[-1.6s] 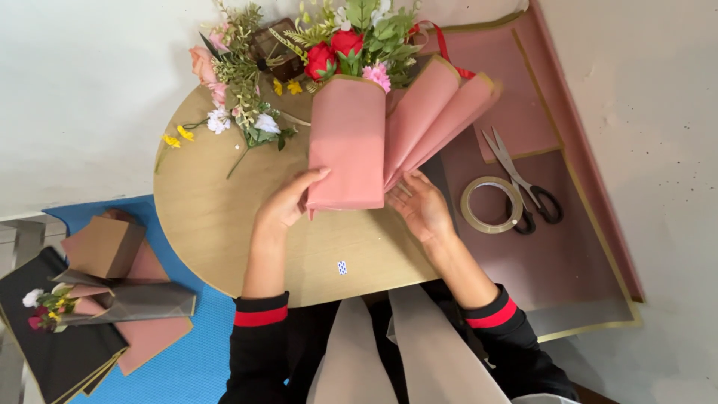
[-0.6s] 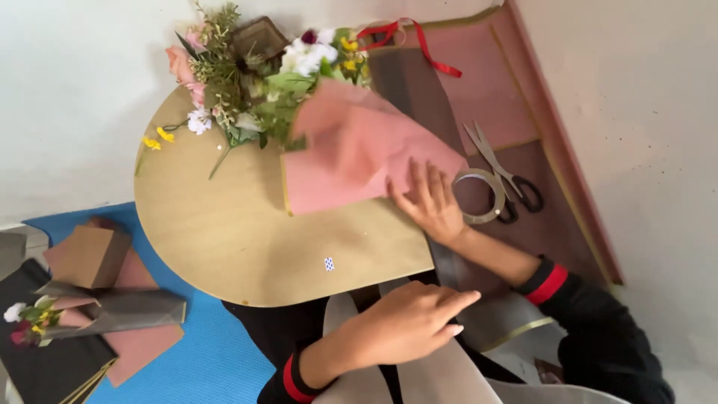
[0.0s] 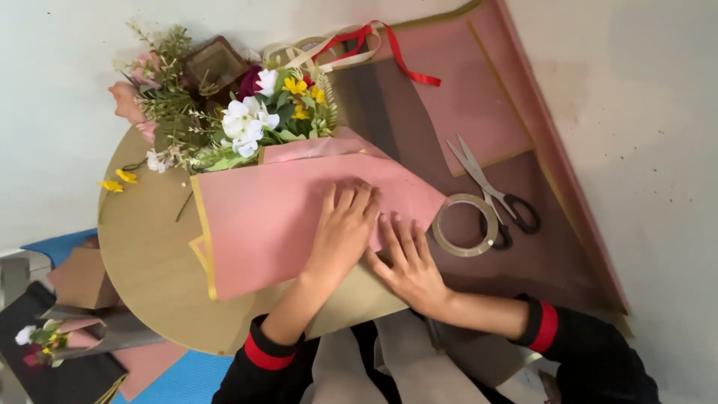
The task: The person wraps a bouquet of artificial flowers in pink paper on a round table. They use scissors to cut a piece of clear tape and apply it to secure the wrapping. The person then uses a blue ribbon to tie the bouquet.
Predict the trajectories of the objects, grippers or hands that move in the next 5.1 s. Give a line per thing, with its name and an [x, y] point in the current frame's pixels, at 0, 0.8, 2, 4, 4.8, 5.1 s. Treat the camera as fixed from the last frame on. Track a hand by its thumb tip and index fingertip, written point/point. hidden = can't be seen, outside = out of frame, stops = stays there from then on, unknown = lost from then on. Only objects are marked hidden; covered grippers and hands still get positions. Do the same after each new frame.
flower bouquet wrapped in pink paper: [297, 185] [289, 190] [289, 192] [296, 200] [273, 230] [273, 230]
left hand: [372, 214]/[377, 192] [385, 224]/[383, 186] [386, 228]/[384, 190] [399, 234]/[389, 193] [390, 197]/[383, 177] [395, 199]/[392, 186]
right hand: [379, 255]/[366, 243] [398, 202]/[390, 191] [403, 197]/[391, 171] outside [417, 178]/[393, 185] [418, 169]/[394, 180]

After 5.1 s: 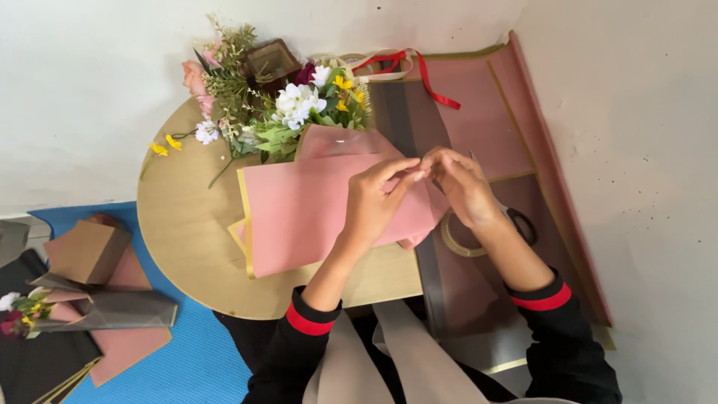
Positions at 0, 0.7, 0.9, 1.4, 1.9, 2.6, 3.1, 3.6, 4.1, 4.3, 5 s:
small piece of clear tape: [425, 167] [408, 163] [406, 170] [418, 188] [408, 198] [419, 175] [470, 183] [440, 190] [425, 191] [419, 193] [424, 187]
left hand: [423, 174]/[422, 162] [402, 163]/[405, 161] [399, 165]/[399, 165] [398, 193]/[387, 168] [400, 190]/[396, 194] [408, 169]/[411, 170] [426, 238]/[427, 208] [424, 237]/[422, 221] stops
right hand: [444, 155]/[420, 165] [414, 167]/[410, 175] [410, 176]/[407, 182] [421, 185]/[418, 191] [413, 202]/[410, 203] [426, 193]/[430, 173] [473, 182]/[473, 174] [440, 188]/[437, 181] [427, 194]/[427, 196] [422, 195]/[425, 199] [428, 188]/[431, 194]

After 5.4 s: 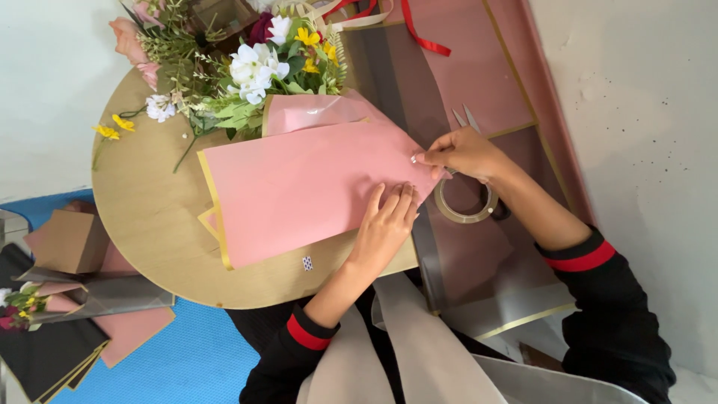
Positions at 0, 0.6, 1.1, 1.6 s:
small piece of clear tape: [415, 158] [426, 146] [429, 158] [424, 164]
right hand: [420, 160]/[420, 166] [425, 150]/[426, 146] [431, 170]/[429, 162] [421, 189]/[422, 170]

